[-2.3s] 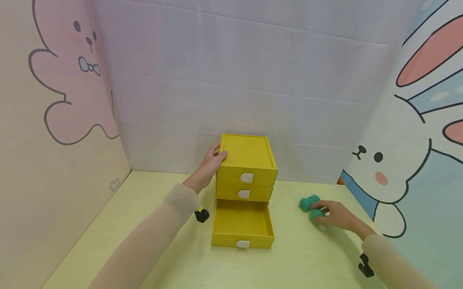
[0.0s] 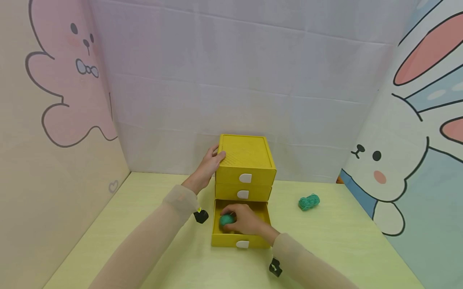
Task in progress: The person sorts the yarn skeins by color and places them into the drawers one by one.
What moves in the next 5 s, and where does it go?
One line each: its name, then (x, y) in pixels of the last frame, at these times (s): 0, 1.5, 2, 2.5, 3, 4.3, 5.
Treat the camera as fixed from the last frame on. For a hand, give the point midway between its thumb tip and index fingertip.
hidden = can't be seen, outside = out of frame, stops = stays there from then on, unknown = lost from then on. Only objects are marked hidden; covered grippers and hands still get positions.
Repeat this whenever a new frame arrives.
oblong teal yarn skein: (309, 202) (309, 202) (309, 202) (309, 202) (307, 202) (302, 211) (285, 208)
right hand: (221, 221) (239, 216) (268, 211) (286, 210) (300, 201) (296, 212) (278, 209)

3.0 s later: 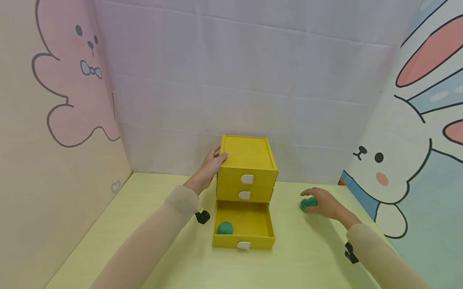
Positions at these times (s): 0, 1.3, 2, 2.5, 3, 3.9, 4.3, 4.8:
oblong teal yarn skein: (309, 203) (304, 212) (286, 209) (272, 209) (258, 215) (249, 224) (247, 228) (249, 228)
right hand: (301, 203) (298, 213) (279, 210) (265, 211) (251, 217) (244, 225) (242, 227) (250, 220)

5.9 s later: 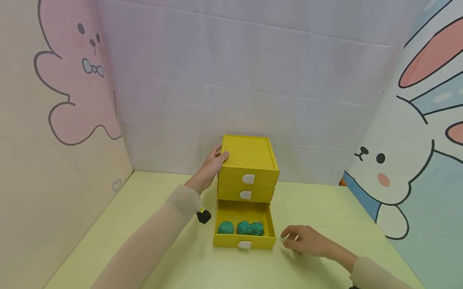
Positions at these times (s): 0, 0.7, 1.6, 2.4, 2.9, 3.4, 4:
yellow drawer with white handle: (245, 226) (245, 226) (245, 226) (244, 223) (243, 217) (243, 213) (244, 209)
right hand: (281, 241) (268, 255) (246, 247) (241, 241) (241, 229) (242, 219) (242, 214)

